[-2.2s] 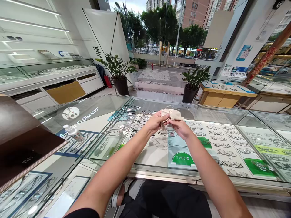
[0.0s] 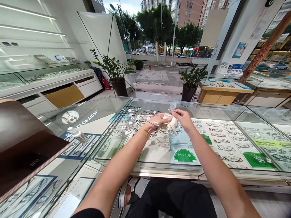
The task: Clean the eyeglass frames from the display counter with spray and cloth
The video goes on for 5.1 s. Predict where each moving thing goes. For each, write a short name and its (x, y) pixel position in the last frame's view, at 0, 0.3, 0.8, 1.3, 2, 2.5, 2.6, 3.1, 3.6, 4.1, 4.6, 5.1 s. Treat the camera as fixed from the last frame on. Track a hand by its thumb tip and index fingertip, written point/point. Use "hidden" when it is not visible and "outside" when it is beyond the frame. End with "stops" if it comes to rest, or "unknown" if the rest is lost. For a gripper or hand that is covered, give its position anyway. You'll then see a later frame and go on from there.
beige cleaning cloth: (171, 123) (172, 123) (171, 124) (172, 123) (169, 116) (166, 117) (167, 116) (167, 118) (168, 119) (169, 116) (169, 116) (171, 116)
thin rose-gold eyeglasses: (170, 111) (172, 111) (173, 111) (173, 112) (179, 107) (171, 115) (171, 115) (170, 121) (170, 123) stops
left hand: (173, 120)/(173, 118) (173, 118)/(173, 121) (175, 117)/(172, 121) (175, 120)/(171, 120) (169, 110)/(170, 110) (165, 107)/(168, 109) (166, 108)/(170, 109) (171, 116)/(172, 115) (173, 117)/(171, 116) (170, 111)/(170, 115) (172, 116)/(170, 113) (171, 115)/(172, 116)
right hand: (172, 112)/(171, 114) (174, 113)/(174, 114) (174, 114)/(173, 115) (174, 113)/(174, 114) (179, 110)/(178, 111) (173, 115)/(173, 117) (173, 115)/(173, 118) (172, 119)/(173, 122) (171, 120)/(172, 122) (171, 118)/(171, 119) stops

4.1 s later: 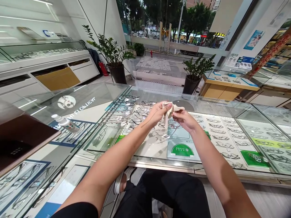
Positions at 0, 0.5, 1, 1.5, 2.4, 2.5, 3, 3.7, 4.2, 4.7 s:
beige cleaning cloth: (170, 110) (171, 110) (173, 109) (170, 110) (170, 110) (166, 111) (169, 106) (168, 118) (170, 133) (170, 113)
thin rose-gold eyeglasses: (170, 120) (172, 120) (172, 119) (170, 117) (169, 117) (168, 117) (174, 112) (192, 123) (174, 113) (174, 100)
left hand: (173, 104)/(171, 109) (174, 110)/(172, 107) (173, 109)/(174, 110) (170, 102)/(172, 108) (172, 103)/(168, 107) (172, 104)/(166, 107) (168, 100)/(169, 102) (169, 109)/(169, 115) (171, 123)/(170, 129) (174, 110)/(174, 109)

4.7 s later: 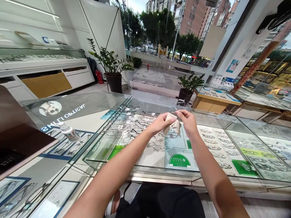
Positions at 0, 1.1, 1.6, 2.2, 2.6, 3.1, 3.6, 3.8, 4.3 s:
beige cleaning cloth: (172, 123) (171, 125) (169, 125) (169, 125) (170, 121) (169, 124) (188, 121) (199, 133) (199, 133)
thin rose-gold eyeglasses: (176, 112) (176, 112) (176, 112) (176, 113) (183, 109) (197, 107) (201, 104) (202, 106) (184, 110)
left hand: (177, 120)/(175, 120) (175, 117)/(171, 121) (177, 118)/(172, 120) (177, 119)/(171, 121) (172, 113)/(171, 118) (171, 113)/(170, 114) (193, 119)/(190, 118) (189, 119)/(188, 118) (174, 113)/(173, 111)
right hand: (177, 112)/(176, 113) (176, 115)/(173, 116) (176, 115)/(175, 116) (176, 115)/(175, 118) (185, 111)/(183, 113) (200, 108)/(197, 109) (208, 108)/(203, 108) (204, 107)/(199, 109) (189, 110)/(185, 112)

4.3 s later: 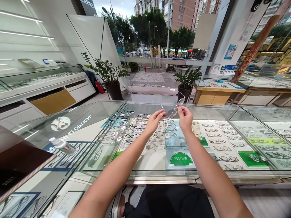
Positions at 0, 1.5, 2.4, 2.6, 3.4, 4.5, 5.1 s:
thin rose-gold eyeglasses: (175, 108) (163, 115) (165, 113) (164, 112) (152, 108) (153, 108) (165, 117)
thin dark-rimmed eyeglasses: hidden hidden hidden hidden (170, 131) (169, 129) (172, 115)
left hand: (165, 113)/(165, 110) (161, 112)/(163, 113) (166, 115)/(165, 118) (166, 115)/(165, 117) (153, 109)/(153, 111) (154, 109)/(153, 111) (163, 120)/(163, 120)
right hand: (179, 107)/(177, 109) (166, 116)/(167, 119) (166, 115)/(165, 116) (166, 116)/(164, 116) (166, 132)/(167, 132) (167, 130)/(167, 132) (174, 118)/(171, 117)

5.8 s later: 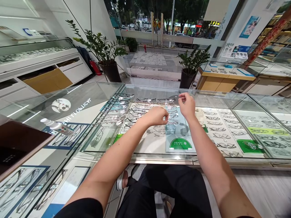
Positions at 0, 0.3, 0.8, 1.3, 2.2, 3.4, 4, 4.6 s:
thin dark-rimmed eyeglasses: (175, 99) (174, 99) (173, 99) (173, 100) (167, 102) (168, 97) (169, 95) (166, 100)
left hand: (165, 120)/(165, 122) (166, 120)/(166, 121) (166, 120)/(166, 121) (167, 114)/(167, 114) (164, 101)/(164, 102) (165, 98)/(163, 100) stops
right hand: (181, 99)/(179, 97) (180, 100)/(178, 98) (179, 101)/(177, 99) (179, 101)/(177, 99) (174, 99)/(173, 99) (173, 97)/(173, 99) (177, 98)/(175, 96) (167, 104)/(166, 101)

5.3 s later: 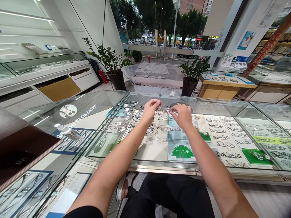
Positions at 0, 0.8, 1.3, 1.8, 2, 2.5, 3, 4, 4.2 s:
thin dark-rimmed eyeglasses: (165, 107) (169, 107) (170, 106) (179, 102) (181, 101) (180, 103) (175, 106) (163, 111) (162, 112)
small white spray bottle: (68, 132) (68, 132) (68, 132) (68, 132) (68, 132) (67, 136) (137, 106) (151, 112) (153, 112)
left hand: (161, 101)/(160, 103) (163, 102)/(162, 103) (169, 108)/(170, 109) (152, 102)/(153, 101) (95, 115)/(78, 108) (75, 135)/(71, 133) (142, 110)/(141, 110) (156, 104)/(154, 117) (157, 104)/(154, 117)
right hand: (171, 111)/(172, 112) (176, 106)/(174, 107) (167, 109)/(166, 108) (175, 107)/(174, 105) (176, 107)/(175, 106) (176, 107)/(174, 105) (176, 106)/(173, 106) (163, 113)/(160, 118) (161, 113)/(159, 119)

